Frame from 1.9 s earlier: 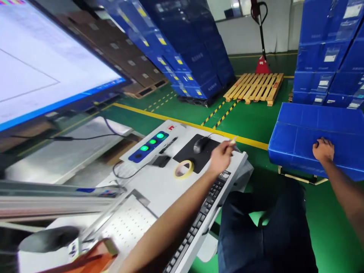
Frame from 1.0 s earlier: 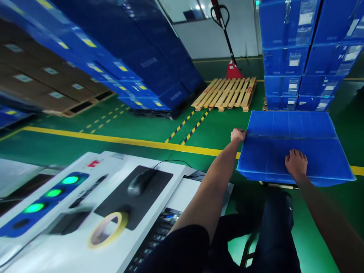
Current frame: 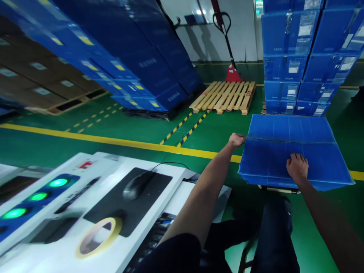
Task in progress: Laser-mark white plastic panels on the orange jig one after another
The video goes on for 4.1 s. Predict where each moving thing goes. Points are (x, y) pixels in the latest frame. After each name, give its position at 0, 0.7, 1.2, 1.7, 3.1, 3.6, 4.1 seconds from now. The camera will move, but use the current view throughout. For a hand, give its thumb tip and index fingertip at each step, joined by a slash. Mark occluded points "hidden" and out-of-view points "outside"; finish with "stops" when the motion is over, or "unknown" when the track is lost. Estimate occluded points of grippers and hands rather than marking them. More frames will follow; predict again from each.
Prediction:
slim utility knife: (244, 138) (241, 144) (281, 155) (288, 150) (349, 154) (339, 146) (338, 144)
left hand: (247, 137)/(246, 139) (245, 144)/(242, 146) (284, 144)/(287, 145) (282, 161)/(278, 149) (278, 165)/(275, 155) unknown
right hand: (291, 158)/(290, 156) (291, 158)/(290, 157) (288, 157)/(288, 154) (289, 156)/(290, 158) (347, 157)/(347, 150) (338, 146)/(340, 145) (341, 147)/(342, 146)

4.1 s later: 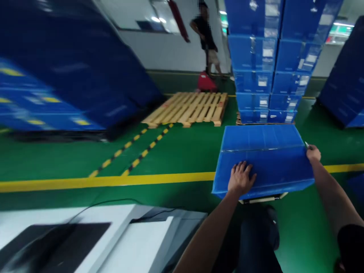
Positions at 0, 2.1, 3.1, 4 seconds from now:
slim utility knife: (308, 146) (315, 156) (254, 170) (256, 168)
left hand: (255, 174)/(252, 166) (256, 174)/(253, 166) (251, 176)/(250, 177) (252, 173)/(249, 171)
right hand: (310, 149)/(311, 147) (316, 156)/(315, 156) (286, 164)/(289, 160) (313, 162)/(317, 164)

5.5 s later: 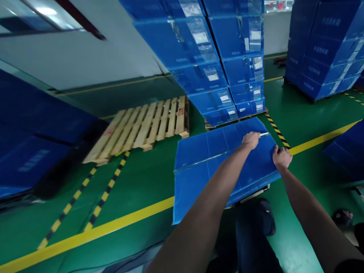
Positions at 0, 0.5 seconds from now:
left hand: (258, 138)/(260, 137) (249, 139)/(252, 139)

